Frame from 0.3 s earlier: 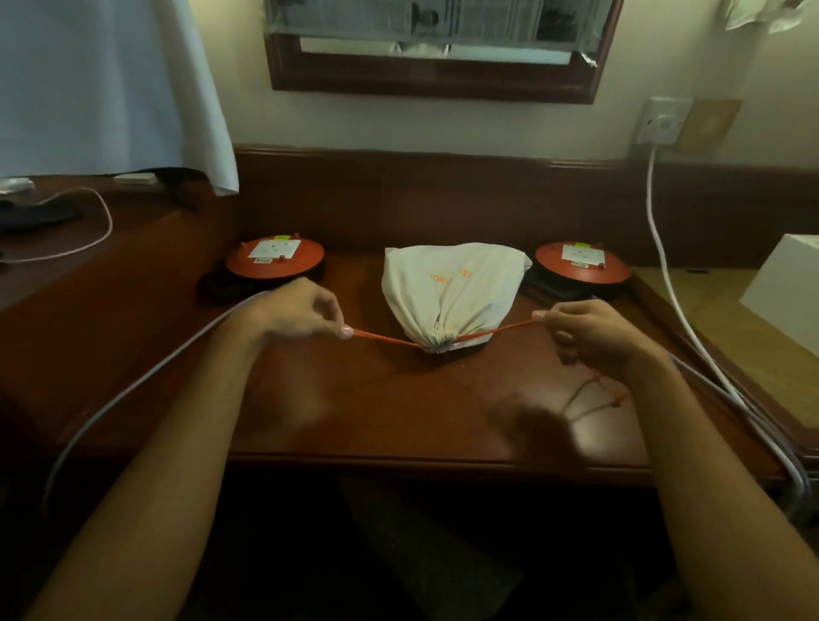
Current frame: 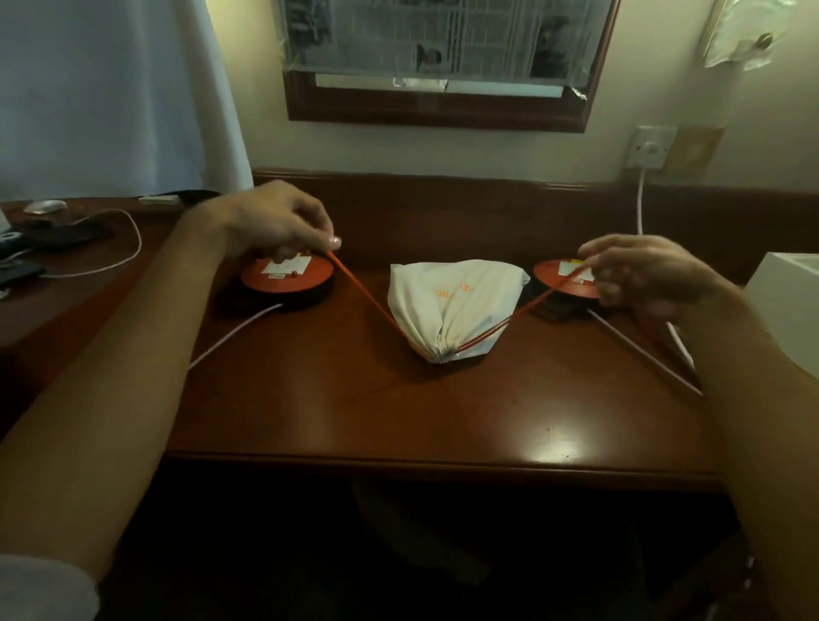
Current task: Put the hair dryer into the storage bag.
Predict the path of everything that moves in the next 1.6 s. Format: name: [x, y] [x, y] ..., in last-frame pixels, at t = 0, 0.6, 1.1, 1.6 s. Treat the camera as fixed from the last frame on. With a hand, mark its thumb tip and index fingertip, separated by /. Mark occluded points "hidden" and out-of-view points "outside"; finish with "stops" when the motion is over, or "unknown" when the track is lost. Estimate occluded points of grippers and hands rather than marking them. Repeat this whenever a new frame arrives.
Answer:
left hand: [337, 249]/[330, 245] [440, 221]/[435, 219] [446, 271]/[432, 258] [402, 238]/[387, 237]
right hand: [589, 267]/[579, 259] [488, 218]/[486, 215] [462, 284]/[474, 271] [480, 273]/[487, 262]

